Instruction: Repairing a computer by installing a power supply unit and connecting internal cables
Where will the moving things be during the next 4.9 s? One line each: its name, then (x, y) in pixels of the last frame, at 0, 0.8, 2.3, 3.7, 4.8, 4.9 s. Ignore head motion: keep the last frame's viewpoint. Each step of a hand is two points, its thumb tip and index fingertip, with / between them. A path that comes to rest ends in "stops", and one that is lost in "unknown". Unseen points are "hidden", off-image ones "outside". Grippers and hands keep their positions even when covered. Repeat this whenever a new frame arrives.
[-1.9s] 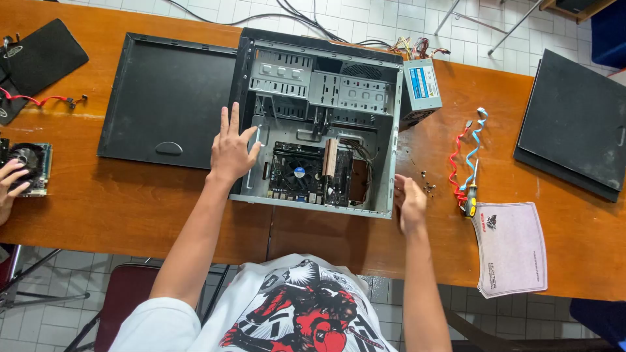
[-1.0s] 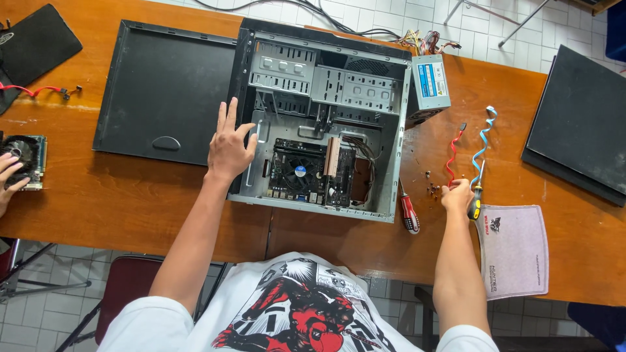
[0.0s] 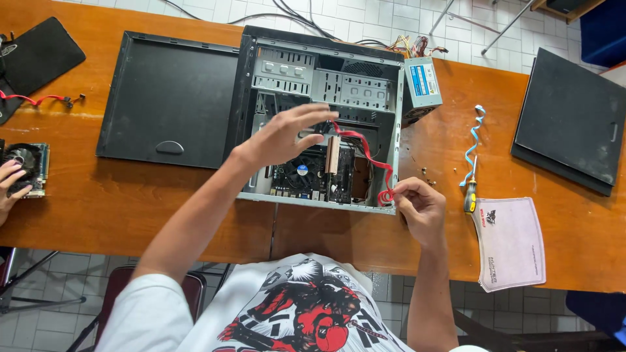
red coiled SATA cable: (373, 160) (360, 227) (351, 214) (360, 234) (362, 245) (362, 245)
left hand: (323, 138)/(336, 117) (325, 196)/(330, 201) (339, 212)/(344, 195) (347, 223)/(349, 217) (351, 226)/(356, 217) (351, 224)/(355, 216)
right hand: (394, 197)/(394, 194) (345, 211)/(343, 205) (344, 217)/(342, 207) (344, 215)/(352, 220) (354, 211)/(358, 211) (354, 210)/(357, 211)

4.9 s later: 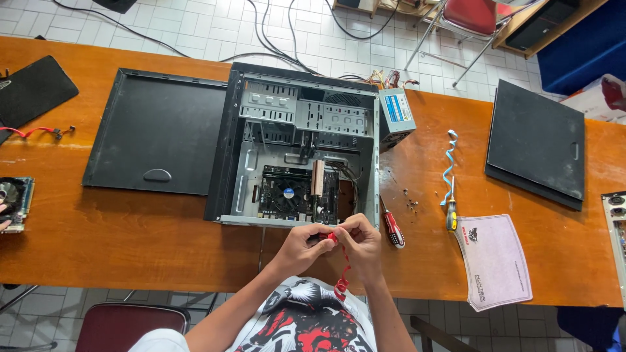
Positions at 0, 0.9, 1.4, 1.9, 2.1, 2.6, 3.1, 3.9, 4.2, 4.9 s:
red coiled SATA cable: (344, 258) (324, 250) (339, 264) (339, 252) (342, 248) (343, 240) (339, 229) (331, 224) (332, 224) (334, 247)
left hand: (334, 240)/(338, 232) (314, 235)/(314, 235) (322, 256)/(325, 251) (324, 239)/(325, 229) (322, 238)/(326, 225) (324, 235)/(326, 229) (326, 242)/(324, 232) (319, 230)/(322, 226) (321, 233)/(324, 226) (323, 254)/(327, 251)
right hand: (336, 226)/(340, 227) (320, 251)/(321, 246) (325, 243)/(325, 241) (326, 228)/(327, 234) (325, 225)/(326, 236) (323, 239)/(323, 236) (326, 226)/(334, 228) (322, 232)/(326, 231) (324, 235)/(326, 232) (330, 258)/(329, 255)

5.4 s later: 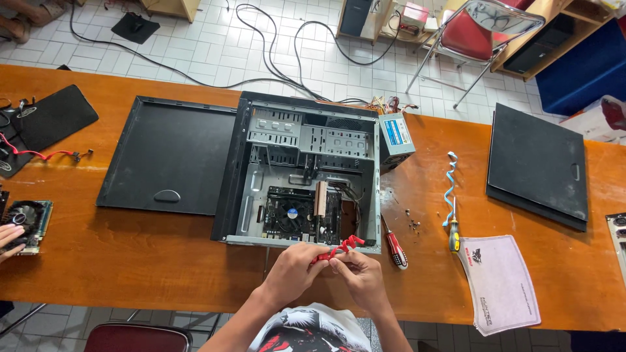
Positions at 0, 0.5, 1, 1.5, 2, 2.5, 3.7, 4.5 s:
red coiled SATA cable: (337, 250) (337, 233) (327, 239) (327, 240) (327, 254) (320, 265) (318, 271) (318, 264)
left hand: (328, 262)/(331, 252) (331, 248)/(332, 245) (329, 246)/(332, 236) (321, 238)/(323, 237) (322, 253)/(322, 252) (325, 270)/(327, 267) (323, 277)/(332, 264) (319, 268)/(314, 265)
right hand: (332, 262)/(331, 262) (339, 245)/(345, 232) (334, 237)/(334, 237) (324, 246)/(325, 234) (324, 262)/(331, 252) (327, 265)/(335, 266) (325, 269)/(324, 269) (320, 256)/(325, 264)

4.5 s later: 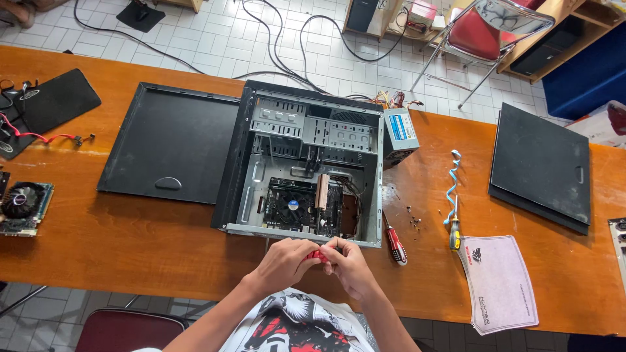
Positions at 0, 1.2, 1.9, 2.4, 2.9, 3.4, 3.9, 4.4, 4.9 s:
red coiled SATA cable: (318, 255) (312, 258) (307, 227) (308, 228) (311, 239) (306, 235) (309, 241) (314, 244) (320, 245)
left hand: (319, 258)/(314, 255) (318, 263)/(325, 252) (322, 228)/(322, 236) (319, 229)/(322, 223) (324, 238)/(327, 234) (319, 236)/(323, 236) (324, 240)/(326, 235) (321, 247)/(326, 238) (327, 248)/(330, 245)
right hand: (321, 247)/(325, 255) (321, 262)/(329, 262) (329, 232)/(326, 223) (322, 227)/(323, 225) (326, 240)/(328, 234) (328, 247)/(321, 241) (329, 238)/(334, 248) (322, 247)/(325, 238) (326, 246)/(331, 246)

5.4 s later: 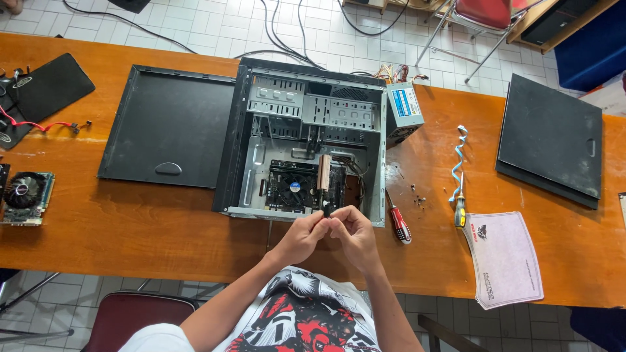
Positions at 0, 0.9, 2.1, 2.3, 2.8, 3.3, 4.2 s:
red coiled SATA cable: (326, 213) (325, 213) (314, 233) (321, 212) (319, 191) (308, 167) (299, 162)
left hand: (328, 218)/(324, 233) (322, 206)/(323, 225) (325, 218)/(323, 239) (322, 208)/(330, 232) (328, 193)/(316, 195) (315, 174)/(315, 166) (299, 170)/(299, 159)
right hand: (331, 218)/(330, 217) (327, 213)/(327, 213) (326, 225)/(324, 221) (323, 217)/(324, 221) (323, 186)/(324, 193) (316, 159)/(313, 157) (309, 155)/(311, 149)

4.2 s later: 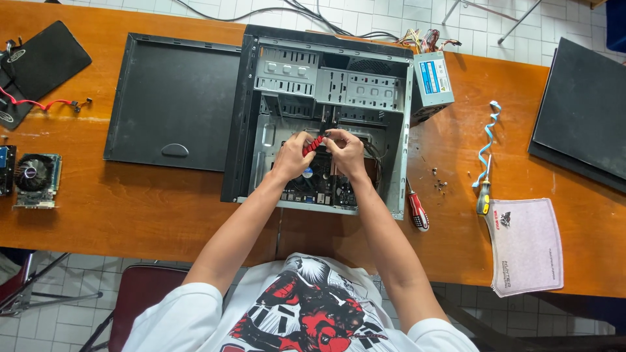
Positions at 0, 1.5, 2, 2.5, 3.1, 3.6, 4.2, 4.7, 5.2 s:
red coiled SATA cable: (313, 146) (314, 147) (316, 141) (316, 136) (319, 134) (323, 133) (311, 159) (324, 157) (340, 152)
left hand: (313, 154)/(313, 142) (319, 151)/(319, 144) (320, 145)/(323, 137) (324, 139)/(324, 136) (324, 139)/(323, 138) (327, 134)/(325, 138) (328, 135)/(321, 131) (325, 150)/(319, 133) (326, 153)/(334, 134)
right hand: (324, 139)/(326, 132) (328, 134)/(325, 137) (328, 132)/(326, 133) (341, 132)/(338, 127) (335, 134)/(339, 125) (334, 135)/(338, 126) (341, 137)/(348, 129) (367, 176)/(368, 171) (344, 173)/(351, 162)

